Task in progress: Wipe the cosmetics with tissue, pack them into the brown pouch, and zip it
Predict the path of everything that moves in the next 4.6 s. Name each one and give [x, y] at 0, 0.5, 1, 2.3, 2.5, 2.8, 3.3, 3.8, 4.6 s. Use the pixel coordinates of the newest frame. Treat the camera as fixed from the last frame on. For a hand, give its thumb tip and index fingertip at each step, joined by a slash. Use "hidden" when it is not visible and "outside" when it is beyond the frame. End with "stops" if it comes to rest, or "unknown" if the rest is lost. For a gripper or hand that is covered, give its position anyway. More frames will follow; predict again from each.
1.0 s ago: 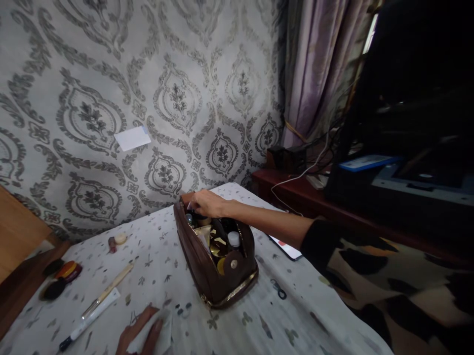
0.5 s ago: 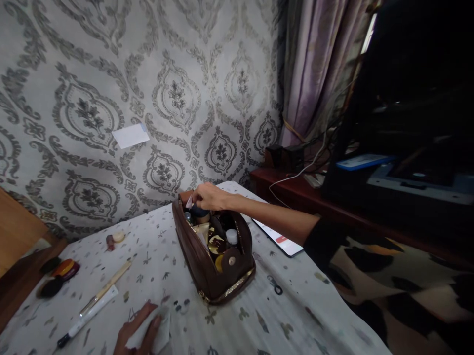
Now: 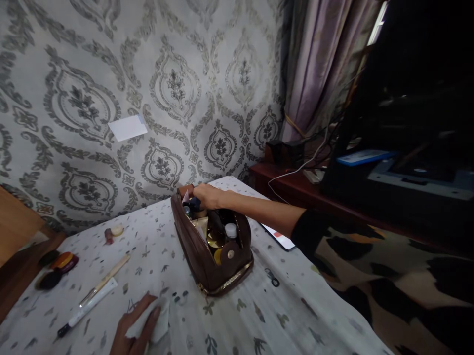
white tissue: hidden [151, 318] [149, 322] [41, 263] [31, 262] [51, 268] [75, 287] [120, 322] [139, 320]
red and amber jar with gold band: [65, 262] [65, 262] [65, 262] [65, 262] [65, 262] [68, 262] [93, 278] [140, 309] [157, 307]
right hand: [202, 206]/[186, 204] [203, 200]/[197, 203] [174, 328]/[173, 344] outside outside [130, 349]/outside outside [155, 314]/[141, 315] [154, 323]/[161, 304]

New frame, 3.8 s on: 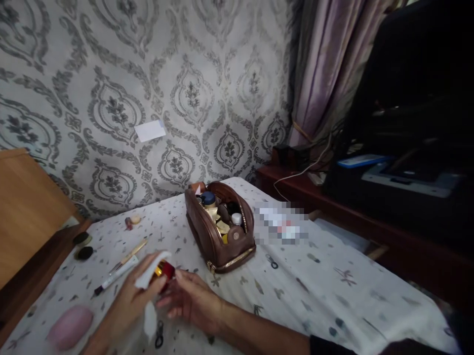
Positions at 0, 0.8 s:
white tissue: [150, 278] [162, 281]
red and amber jar with gold band: [164, 271] [177, 273]
left hand: [161, 269]/[163, 251] [171, 287]/[169, 263]
right hand: [178, 272]/[164, 277] [177, 278]/[179, 272]

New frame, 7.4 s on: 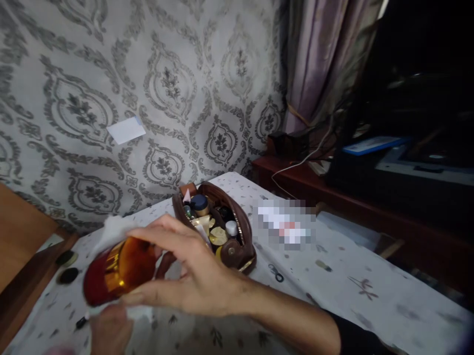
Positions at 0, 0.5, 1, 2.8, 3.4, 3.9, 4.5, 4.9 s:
white tissue: [117, 237] [142, 241] hidden [164, 264] [163, 263] [168, 277] [106, 237] [112, 241]
red and amber jar with gold band: [118, 270] [157, 262] [174, 226] [203, 209] [205, 209] [198, 212] [202, 217] [202, 217]
small mauve cosmetic bottle: hidden [115, 237] [115, 237] [115, 237] [115, 237] [115, 237] [111, 247] [107, 254]
left hand: [126, 289]/[143, 312] [132, 241]/[145, 239] unknown
right hand: [112, 317]/[116, 239] [143, 293]/[122, 246] [175, 246]/[164, 209] [209, 217]/[206, 214] [216, 208]/[211, 214] [189, 214]/[181, 221] [158, 327]/[141, 347] [162, 323]/[149, 339]

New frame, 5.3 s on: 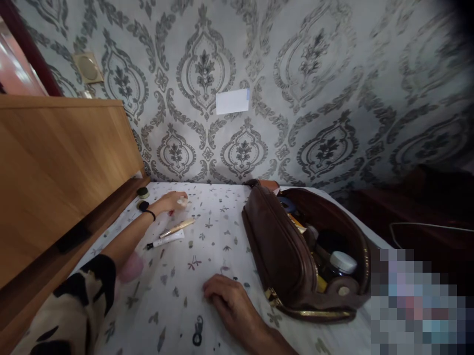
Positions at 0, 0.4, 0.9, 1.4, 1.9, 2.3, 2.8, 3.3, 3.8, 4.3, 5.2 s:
white tissue: [181, 202] hidden hidden hidden hidden [151, 257] [217, 269] [221, 290] [203, 285] [197, 281] [202, 293]
round pink container: [132, 267] [132, 267] [132, 267] [132, 267] [131, 268] [155, 266] [220, 287] [218, 304] [219, 290] [219, 301] [220, 299]
small round cream pot: [184, 204] [178, 217] stops
small mauve cosmetic bottle: [171, 211] [168, 222] stops
left hand: [183, 209]/[187, 202] [166, 211]/[173, 203] [149, 206]/[145, 202] [145, 202]/[143, 202] [139, 266]/[144, 252] [163, 254]/[165, 254] [213, 265]/[222, 264] [213, 291]/[229, 275] [226, 310]/[222, 260] [207, 274]/[215, 263] [226, 317]/[220, 261]
right hand: [216, 295]/[204, 302] [215, 294]/[204, 303] [215, 293]/[204, 303] [214, 293]/[203, 302] [214, 294]/[202, 302] [202, 298]/[196, 280] [212, 306]/[221, 264] [219, 309]/[220, 279] [229, 300]/[225, 281] [220, 308]/[214, 282] [236, 289]/[215, 301]

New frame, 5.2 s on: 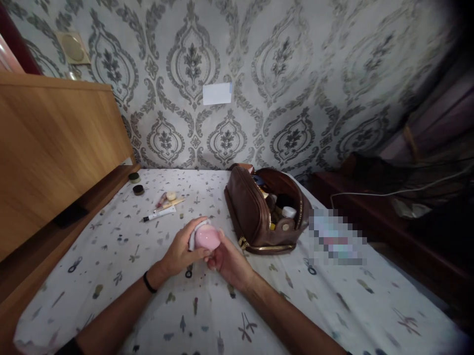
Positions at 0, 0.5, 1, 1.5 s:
white tissue: [194, 238] [193, 233] [200, 233] [204, 236]
left hand: [212, 248]/[207, 218] [202, 234]/[205, 218] [201, 249]/[205, 213] [204, 238]/[212, 220]
right hand: [218, 230]/[204, 243] [215, 234]/[207, 224] [207, 244]/[209, 221] [204, 248]/[210, 229]

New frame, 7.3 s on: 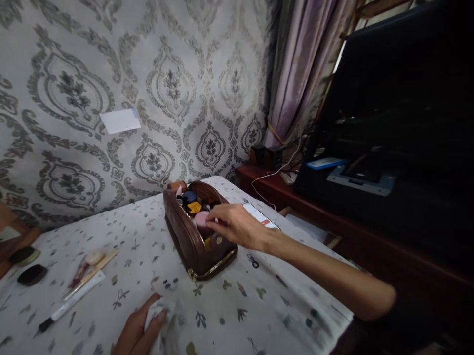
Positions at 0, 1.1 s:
left hand: [161, 311]/[163, 297] [164, 308]/[170, 311]
right hand: [207, 223]/[206, 226] [232, 255]/[218, 249]

